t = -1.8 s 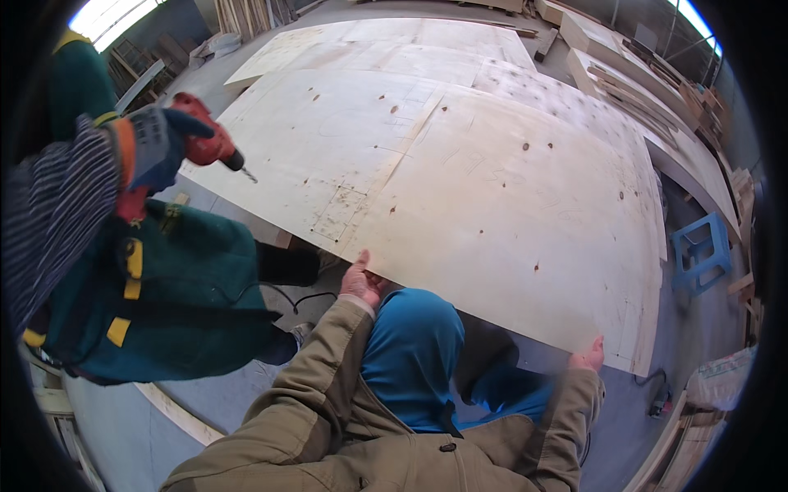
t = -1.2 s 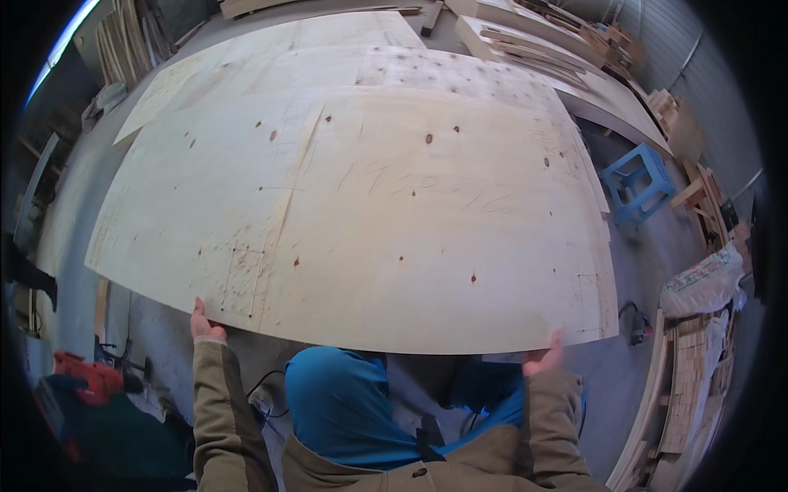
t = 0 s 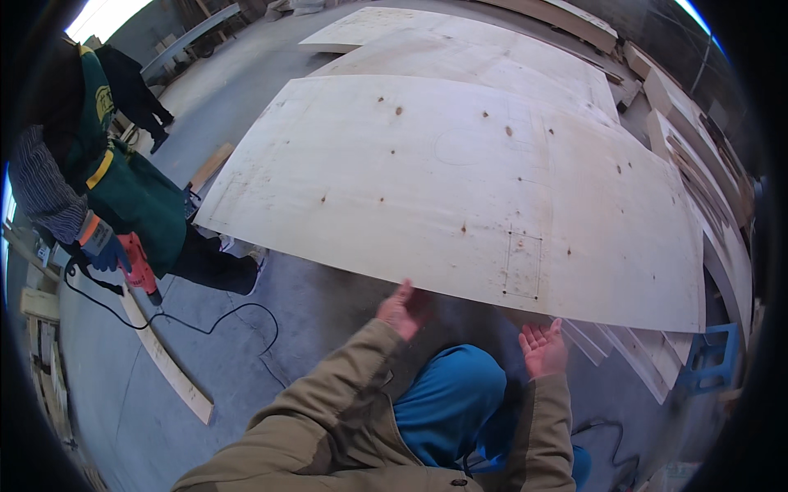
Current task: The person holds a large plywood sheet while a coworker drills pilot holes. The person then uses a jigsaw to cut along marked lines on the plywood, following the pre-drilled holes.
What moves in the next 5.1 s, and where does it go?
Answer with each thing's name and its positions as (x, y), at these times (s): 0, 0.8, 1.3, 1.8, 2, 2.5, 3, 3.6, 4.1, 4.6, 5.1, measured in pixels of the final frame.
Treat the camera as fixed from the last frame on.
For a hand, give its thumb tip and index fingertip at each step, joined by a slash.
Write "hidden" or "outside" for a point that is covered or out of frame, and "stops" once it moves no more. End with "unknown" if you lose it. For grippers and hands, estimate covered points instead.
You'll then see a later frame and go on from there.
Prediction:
large plywood sheet with pencil markings: (443, 166) (463, 175) (431, 198) (484, 184) (483, 183) (541, 173) (563, 206) (606, 221) (635, 220) (627, 206) (617, 214)
left hand: (406, 278)/(419, 282) (314, 284)/(323, 277) (245, 333)/(228, 312) (242, 303)/(240, 298) (282, 334)/(289, 331) (512, 377)/(518, 383) (372, 296)/(357, 259) (452, 339)/(447, 346) (527, 294)/(520, 291) (555, 253)/(544, 255) (560, 255)/(558, 264)
right hand: (561, 320)/(540, 322) (563, 306)/(555, 308) (570, 330)/(563, 333) (597, 406)/(592, 405) (572, 385)/(568, 384) (569, 416)/(564, 413) (580, 410)/(570, 413) (589, 431)/(580, 430) (620, 380)/(606, 380) (617, 391)/(614, 386) (617, 455)/(610, 455)

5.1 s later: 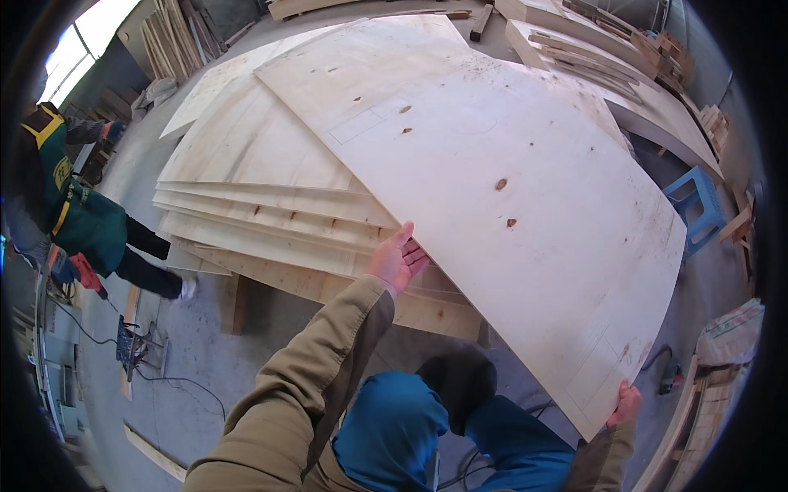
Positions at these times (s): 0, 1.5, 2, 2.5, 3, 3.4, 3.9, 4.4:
large plywood sheet with pencil markings: (462, 141) (402, 159) (399, 167) (375, 159) (363, 166) (396, 173) (342, 175) (344, 175)
left hand: (409, 224)/(418, 232) (384, 310)/(385, 307) (385, 314)/(387, 311) (386, 303)/(390, 302) (388, 307)/(390, 307) (368, 303)/(379, 302) (329, 304)/(340, 303) (325, 299)/(336, 295)
right hand: (626, 378)/(618, 380) (636, 347)/(629, 359) (638, 304)/(634, 317) (627, 268)/(625, 283) (645, 290)/(639, 302) (627, 330)/(619, 348) (621, 338)/(615, 336) (625, 338)/(618, 336)

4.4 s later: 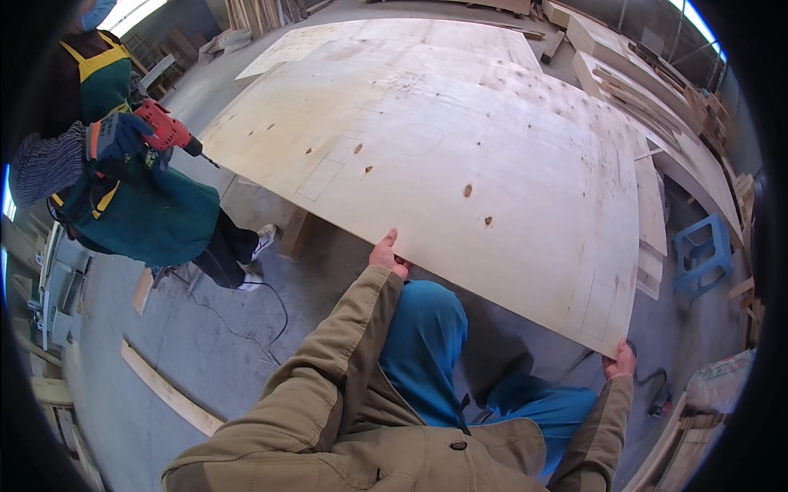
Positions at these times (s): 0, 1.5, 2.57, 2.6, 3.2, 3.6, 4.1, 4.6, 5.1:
large plywood sheet with pencil markings: (431, 138) (446, 144) (465, 149) (468, 150) (473, 151) (458, 147) stops
left hand: (392, 230)/(399, 231) (374, 225)/(385, 227) (372, 225)/(385, 227) (370, 224)/(385, 226) (363, 225)/(376, 230) (370, 228)/(383, 229) (375, 228)/(383, 229) stops

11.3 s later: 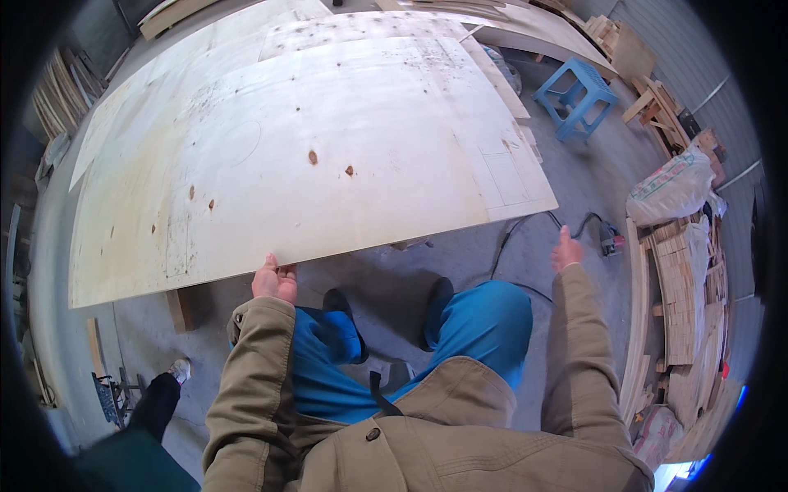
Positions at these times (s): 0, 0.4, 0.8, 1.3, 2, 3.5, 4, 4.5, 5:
left hand: (266, 253)/(274, 248) (270, 252)/(277, 247) (203, 273)/(216, 272) (180, 270)/(189, 264) (182, 266)/(194, 256) (198, 260)/(204, 254) stops
right hand: (564, 225)/(557, 244) (502, 206)/(475, 211) (440, 211)/(430, 212) (445, 218)/(439, 218) (457, 221)/(452, 219) (463, 213)/(452, 211) (458, 212)/(450, 211) stops

